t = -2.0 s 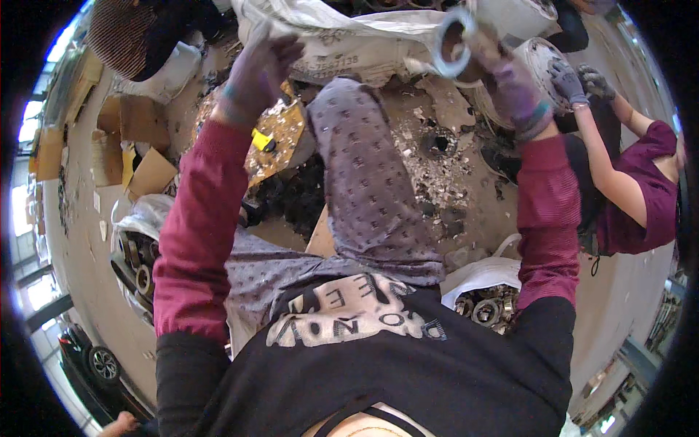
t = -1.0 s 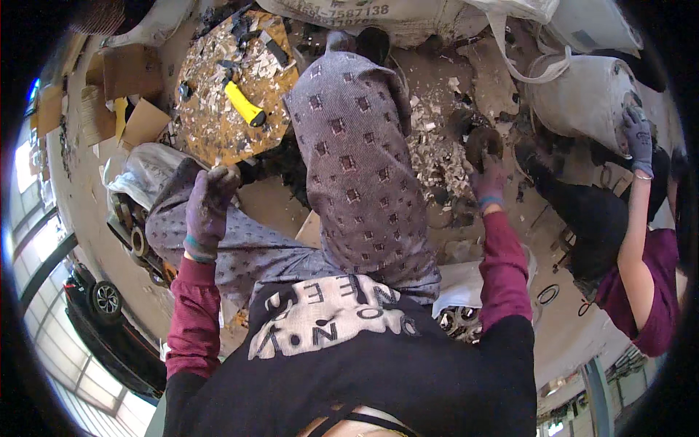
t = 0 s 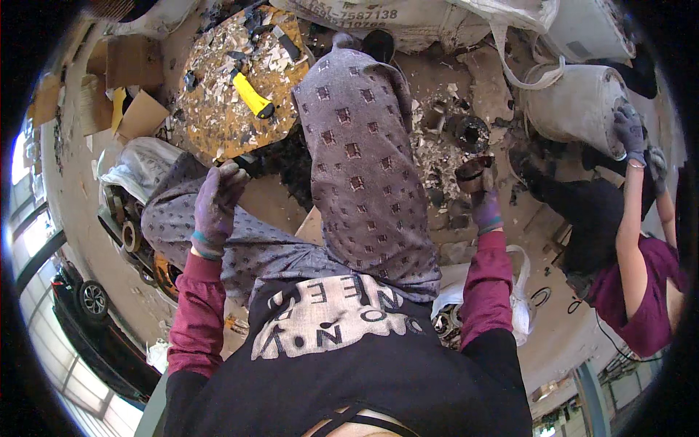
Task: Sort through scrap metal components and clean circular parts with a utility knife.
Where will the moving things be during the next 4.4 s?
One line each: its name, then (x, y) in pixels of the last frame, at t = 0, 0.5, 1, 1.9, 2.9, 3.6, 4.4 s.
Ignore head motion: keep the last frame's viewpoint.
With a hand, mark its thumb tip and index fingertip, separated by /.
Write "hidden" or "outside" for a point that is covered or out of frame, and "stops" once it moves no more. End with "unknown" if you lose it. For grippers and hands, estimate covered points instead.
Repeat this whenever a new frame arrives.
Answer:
yellow utility knife: (251, 95) (251, 95) (251, 95) (251, 95) (251, 95) (251, 95) (254, 70)
dark metal ring: (474, 175) (467, 177) outside (172, 270) hidden hidden hidden
left hand: (211, 171)/(231, 165) (201, 179)/(219, 169) (283, 113)/(255, 57) (174, 262)/(161, 264) (122, 258)/(115, 256) (172, 102)/(161, 87) (155, 110)/(151, 104)
right hand: (478, 185)/(480, 172) (481, 167)/(474, 162) (344, 9)/outside (480, 135)/(490, 126) (442, 146)/(455, 134) (546, 287)/(559, 275) (267, 86)/(271, 65)

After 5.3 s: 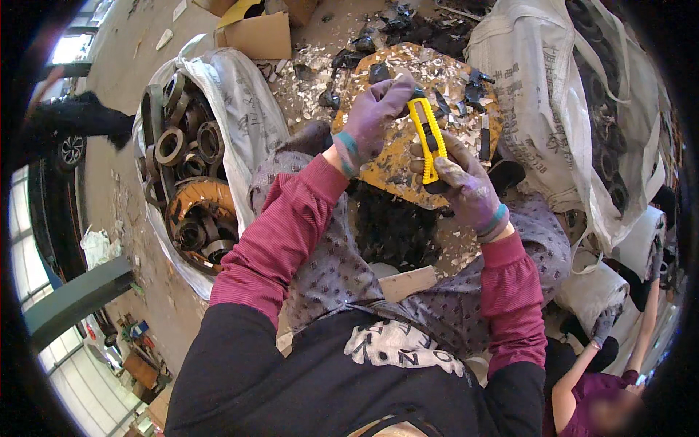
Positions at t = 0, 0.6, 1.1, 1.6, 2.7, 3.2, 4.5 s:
left hand: (404, 82)/(416, 83) (405, 96)/(414, 94) (409, 91)/(417, 94) (405, 93)/(415, 93) (406, 95)/(413, 96) (402, 92)/(409, 88) (399, 95)/(407, 95)
right hand: (446, 158)/(432, 133) (452, 152)/(428, 134) (466, 144)/(430, 132) (465, 146)/(426, 135) (449, 151)/(430, 130) (452, 152)/(434, 130) (440, 154)/(431, 135)

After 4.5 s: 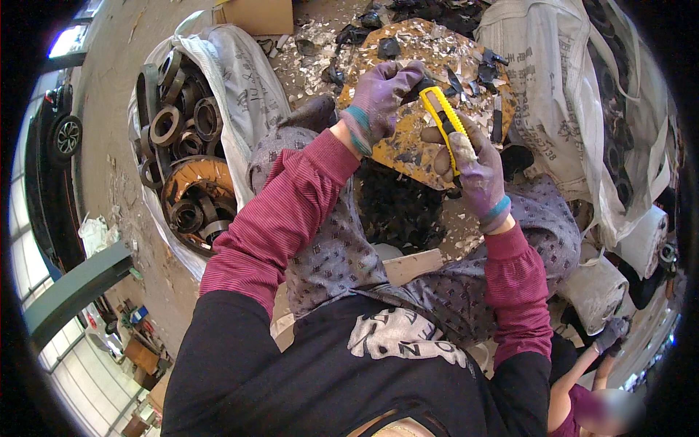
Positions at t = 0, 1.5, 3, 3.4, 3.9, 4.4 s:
left hand: (414, 70)/(422, 71) (414, 69)/(415, 69) (421, 75)/(425, 70) (419, 80)/(422, 74) (415, 83)/(420, 73) (421, 83)/(424, 78)

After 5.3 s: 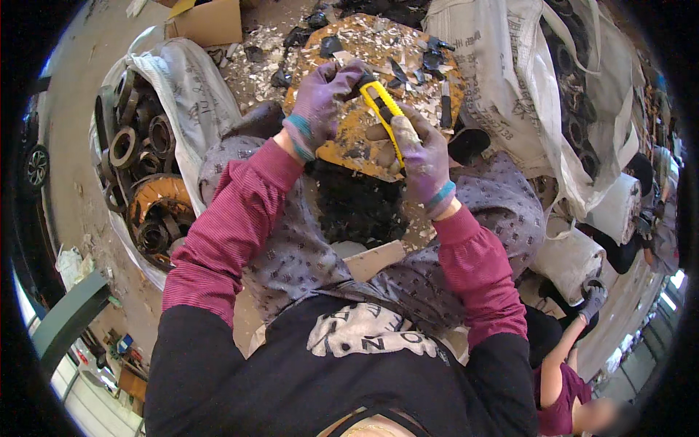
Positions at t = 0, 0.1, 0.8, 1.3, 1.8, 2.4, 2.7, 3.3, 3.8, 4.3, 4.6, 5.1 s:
yellow utility knife: (386, 114) (389, 115) (356, 204) (208, 249) (316, 112) (332, 93) (347, 118) (341, 117) (328, 146) (329, 144) (330, 145) (335, 147)
left hand: (353, 82)/(358, 65) (353, 80)/(360, 64) (362, 193)/(373, 170) (220, 219)/(236, 187) (319, 126)/(321, 112) (322, 105)/(324, 99) (336, 126)/(340, 118) (334, 121)/(336, 114) (315, 145)/(322, 135) (320, 142)/(324, 133) (322, 147)/(326, 136) (333, 144)/(337, 139)
right hand: (398, 122)/(392, 109) (409, 122)/(396, 109) (428, 206)/(397, 167) (467, 215)/(440, 184) (517, 134)/(486, 124) (503, 114)/(478, 103) (497, 116)/(479, 105) (574, 208)/(562, 179) (561, 206)/(549, 180) (557, 199)/(542, 175) (562, 191)/(543, 165) (612, 151)/(587, 119)

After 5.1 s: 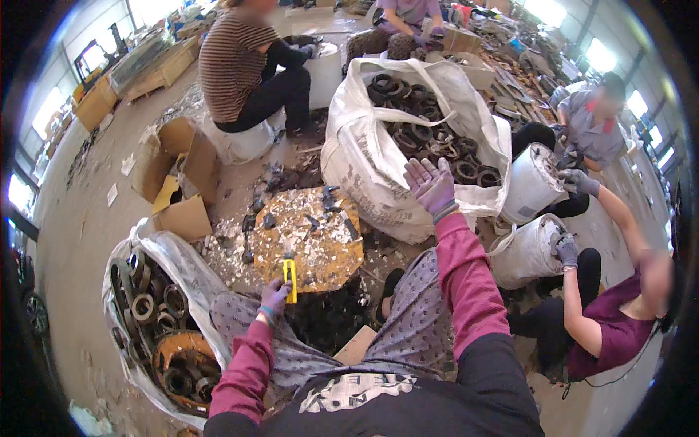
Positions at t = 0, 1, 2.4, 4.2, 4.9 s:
yellow utility knife: (289, 280) (310, 248) (307, 254) stops
black tape roll: hidden (418, 175) (327, 257) stops
pair of purple work gloves: hidden hidden hidden (291, 307) (281, 356)
left hand: (291, 282)/(292, 279) (306, 267)/(294, 259) (354, 306)/(365, 290) (275, 296)/(279, 291) (241, 373)/(252, 364)
right hand: (446, 160)/(425, 160) (434, 159)/(423, 160) (373, 268)/(359, 268) (324, 343)/(315, 328) (294, 356)/(290, 344)

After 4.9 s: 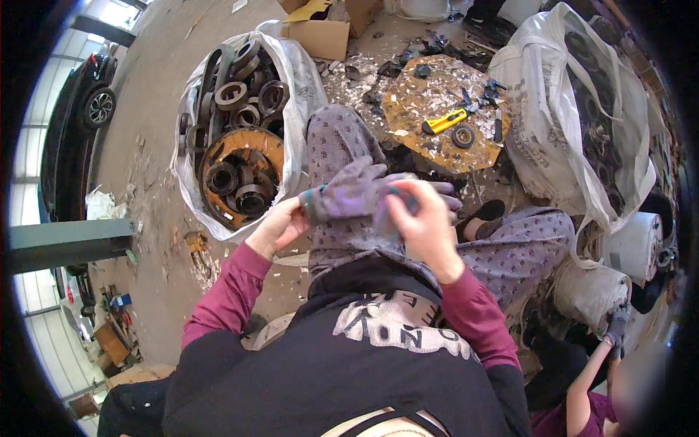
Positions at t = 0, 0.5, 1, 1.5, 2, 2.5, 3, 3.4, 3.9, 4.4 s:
yellow utility knife: (446, 121) (446, 121) (446, 121) (446, 121) (452, 121) (460, 124) (447, 162) (442, 172) (426, 184) (428, 187)
black tape roll: (463, 137) (463, 137) (463, 137) (454, 144) (471, 146) (506, 161) (494, 195) (483, 206) (469, 221) (460, 233)
pair of purple work gloves: (369, 194) (370, 181) (429, 73) (424, 97) stops
left hand: (308, 190)/(325, 188) (357, 200)/(353, 171) (418, 66)/(418, 54) (400, 104)/(384, 95) (445, 134)/(441, 122) (456, 138)/(446, 123) (456, 196)/(455, 182) (443, 199)/(451, 181) (435, 209)/(436, 189) (440, 211)/(440, 203)
right hand: (391, 201)/(396, 186) (387, 179)/(369, 171) (454, 149)/(477, 131) (458, 146)/(469, 138) (478, 149)/(483, 148) (507, 165)/(508, 157) (498, 191)/(500, 175) (480, 205)/(480, 193) (474, 216)/(477, 202) (466, 228)/(469, 214)

